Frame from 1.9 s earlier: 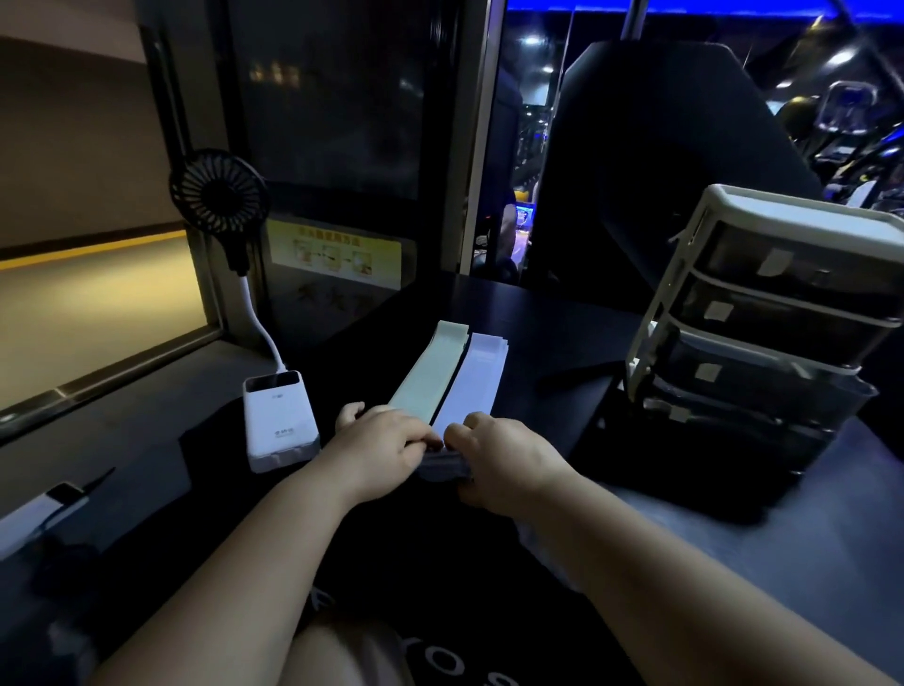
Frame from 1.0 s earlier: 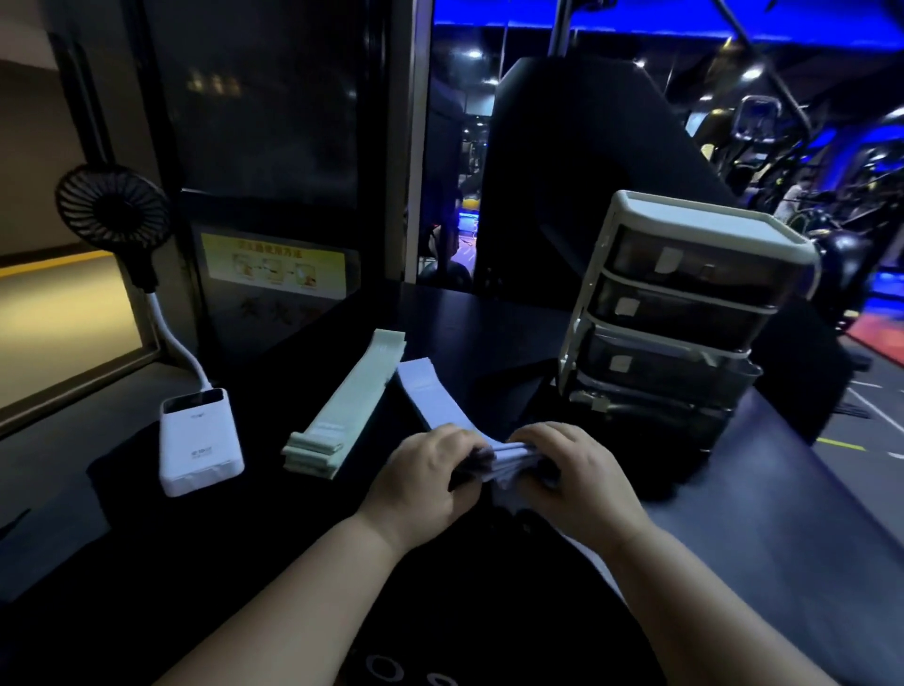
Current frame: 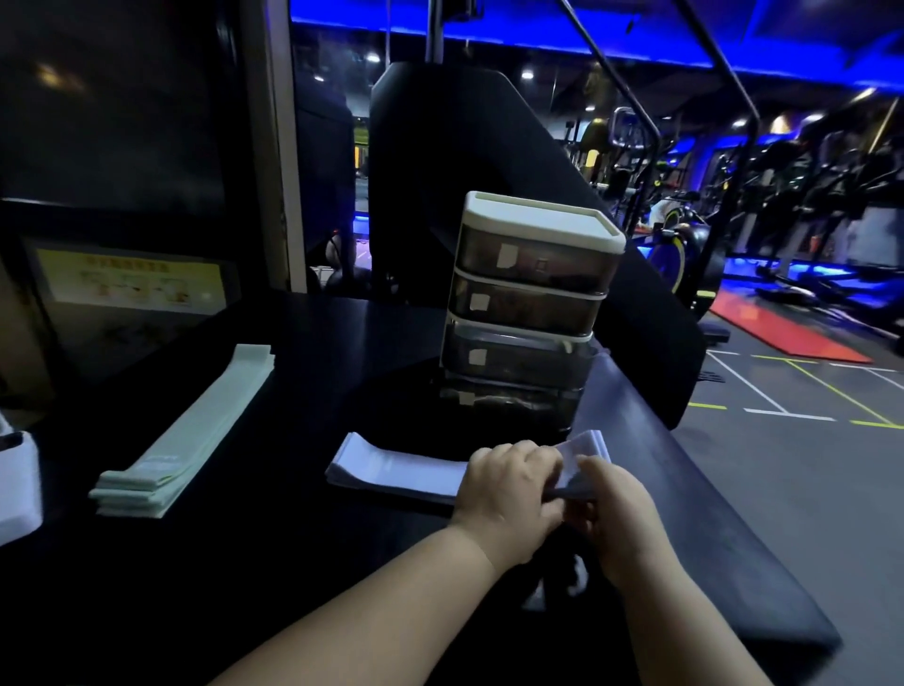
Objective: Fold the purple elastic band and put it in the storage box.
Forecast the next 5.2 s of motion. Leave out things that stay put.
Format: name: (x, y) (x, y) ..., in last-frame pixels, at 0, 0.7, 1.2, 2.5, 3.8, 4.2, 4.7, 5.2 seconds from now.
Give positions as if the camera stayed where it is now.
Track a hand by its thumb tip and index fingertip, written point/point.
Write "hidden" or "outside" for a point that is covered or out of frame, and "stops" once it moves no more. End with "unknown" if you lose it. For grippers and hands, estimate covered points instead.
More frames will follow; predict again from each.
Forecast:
purple elastic band stack: (452, 477) (552, 484) (518, 483) (441, 463) (471, 473) (472, 475) (474, 467) (523, 338)
left hand: (563, 500)/(555, 473) (459, 451)/(464, 446) (436, 458)/(410, 453) (458, 431)/(421, 462) (435, 493)/(434, 439) (432, 490)/(408, 424) (432, 486)/(423, 439) (475, 357)/(472, 313)
right hand: (570, 464)/(558, 475) (658, 464)/(659, 482) (558, 429)/(569, 446) (461, 439)/(473, 411) (501, 510)/(503, 456) (510, 513)/(503, 456) (512, 494)/(514, 472) (554, 367)/(570, 333)

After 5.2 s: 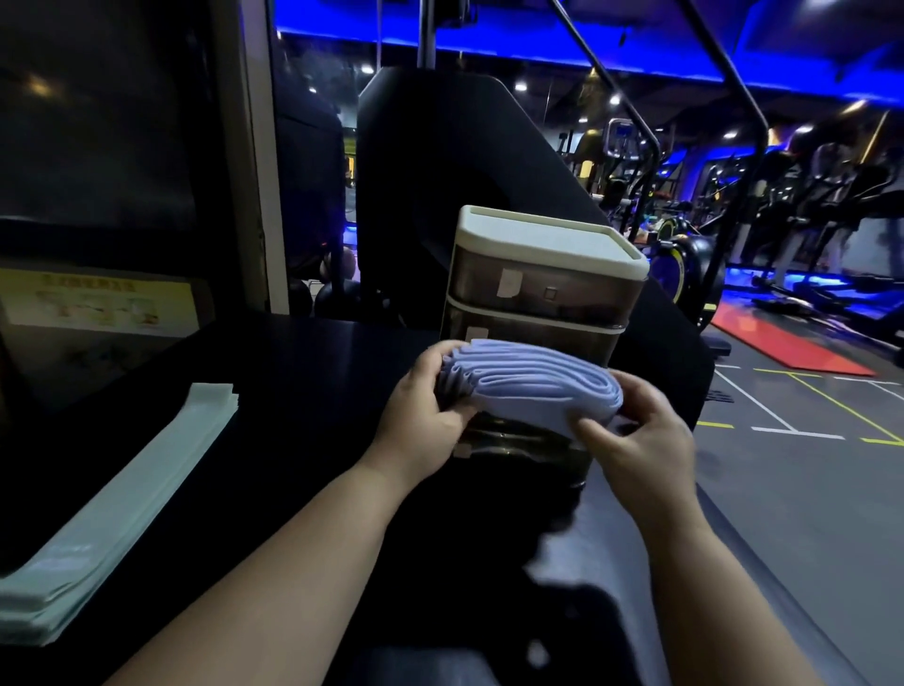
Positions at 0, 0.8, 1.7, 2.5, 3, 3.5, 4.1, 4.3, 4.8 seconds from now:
left hand: (472, 405)/(469, 352) (493, 389)/(478, 343) (490, 395)/(487, 353) (483, 383)/(473, 371) (493, 383)/(472, 373) (488, 378)/(474, 374) (501, 386)/(487, 381) (487, 418)/(471, 367) (477, 386)/(452, 340)
right hand: (569, 419)/(588, 379) (564, 392)/(582, 355) (571, 398)/(585, 359) (563, 398)/(581, 368) (561, 402)/(578, 386) (561, 401)/(568, 385) (564, 386)/(581, 391) (562, 426)/(574, 391) (561, 409)/(607, 367)

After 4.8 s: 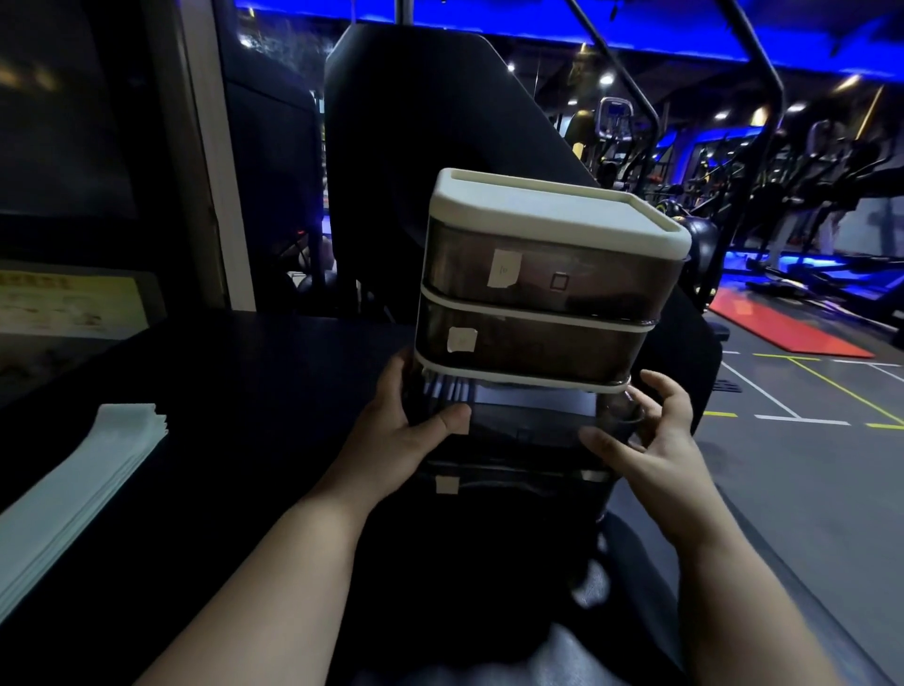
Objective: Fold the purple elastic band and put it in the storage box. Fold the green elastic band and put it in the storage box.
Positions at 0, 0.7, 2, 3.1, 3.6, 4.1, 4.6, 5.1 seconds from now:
green elastic band stack: (71, 502) (71, 502) (71, 502) outside outside outside hidden hidden
left hand: (463, 404)/(429, 343) (456, 409)/(422, 352) (450, 412)/(434, 387) outside outside outside outside outside/(157, 627)
right hand: (573, 432)/(629, 374) (589, 431)/(583, 376) (580, 427)/(597, 406) outside outside outside outside (74, 629)/(112, 647)

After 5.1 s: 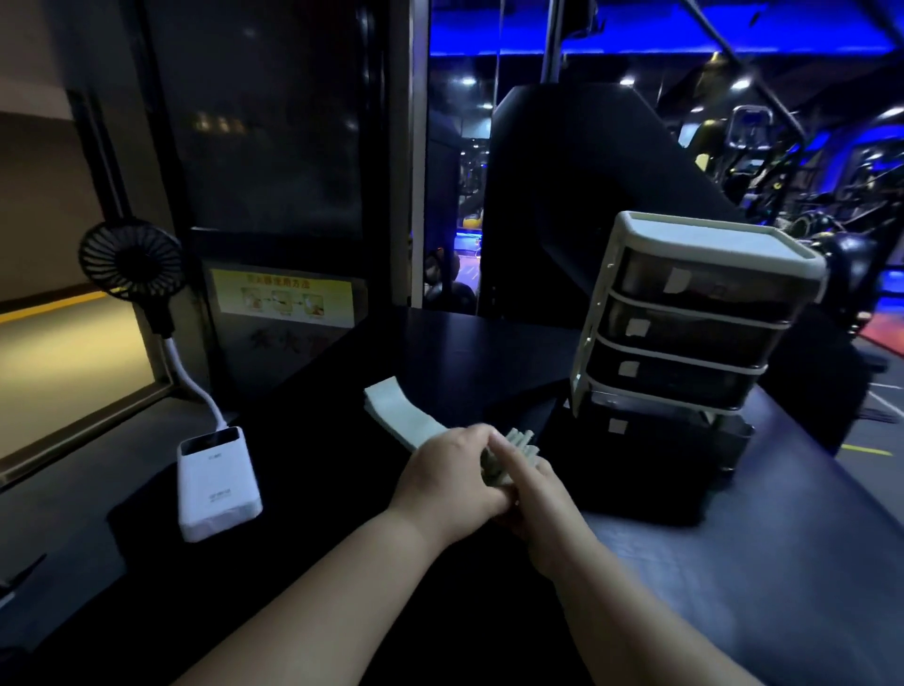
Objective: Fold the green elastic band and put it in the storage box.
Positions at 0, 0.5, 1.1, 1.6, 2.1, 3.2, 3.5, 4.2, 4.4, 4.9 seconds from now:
green elastic band stack: (441, 438) (636, 497) (674, 513) (601, 485) (584, 481) (618, 509) (626, 505) (622, 509) (624, 506) (680, 390)
left hand: (511, 487)/(506, 447) (571, 452)/(565, 437) (586, 470)/(549, 457) (563, 465)/(549, 451) (549, 440)/(546, 460) (591, 520)/(558, 456) (595, 527)/(574, 423) (587, 526)/(567, 470) (582, 520)/(581, 472) (649, 411)/(634, 356)
right hand: (485, 434)/(471, 460) (723, 498)/(728, 511) (782, 475)/(809, 471) (613, 451)/(643, 429) (613, 446)/(612, 441) (660, 527)/(660, 481) (679, 548)/(669, 479) (680, 556)/(664, 495) (680, 555)/(665, 500) (718, 430)/(728, 383)

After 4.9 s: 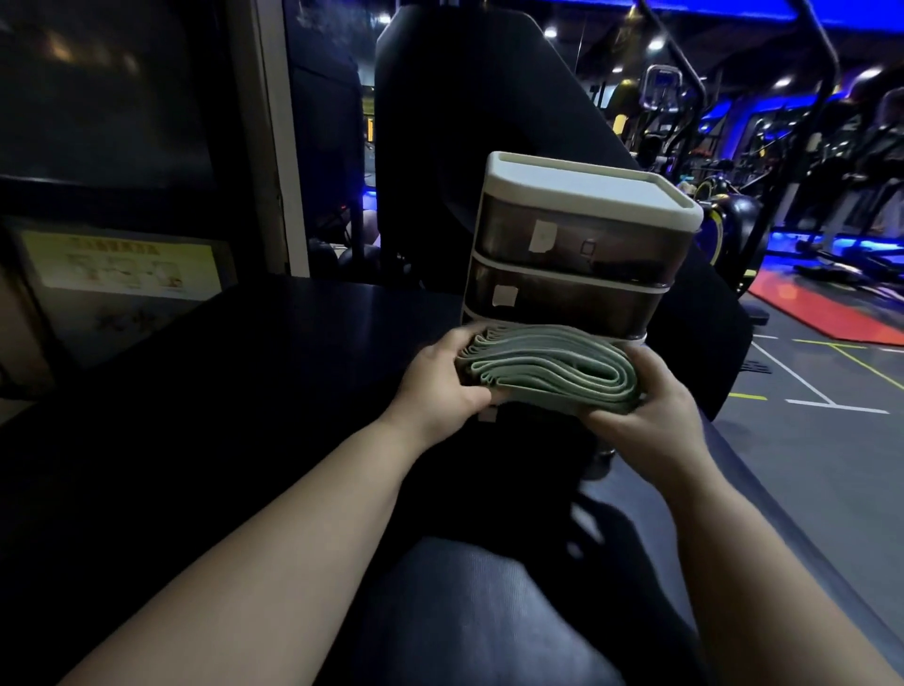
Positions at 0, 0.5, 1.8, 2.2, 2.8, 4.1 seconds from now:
green elastic band stack: (548, 368) (540, 376) (543, 400) (539, 408) (539, 407) (536, 398)
left hand: (508, 397)/(494, 331) (510, 397)/(497, 340) (515, 407)/(491, 369) (514, 404)/(494, 368) (514, 395)/(504, 397) (511, 425)/(466, 336)
right hand: (582, 416)/(590, 362) (574, 414)/(591, 354) (582, 415)/(602, 389) (579, 415)/(586, 393) (574, 399)/(582, 388) (606, 461)/(611, 370)

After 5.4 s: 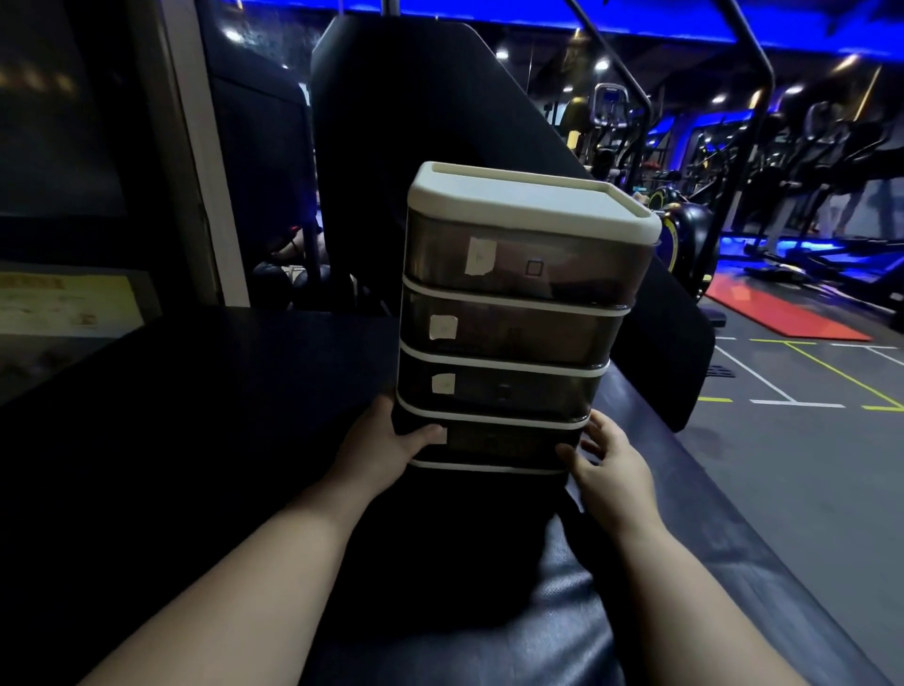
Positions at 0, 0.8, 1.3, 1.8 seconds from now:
four-drawer storage box: (514, 328) (510, 323) (455, 300) (447, 297)
left hand: (442, 421)/(413, 395) (420, 446)/(396, 402) (371, 416)/(341, 376) (367, 415)/(346, 376)
right hand: (559, 450)/(575, 411) (546, 468)/(542, 430) (495, 432)/(496, 390) (490, 417)/(496, 388)

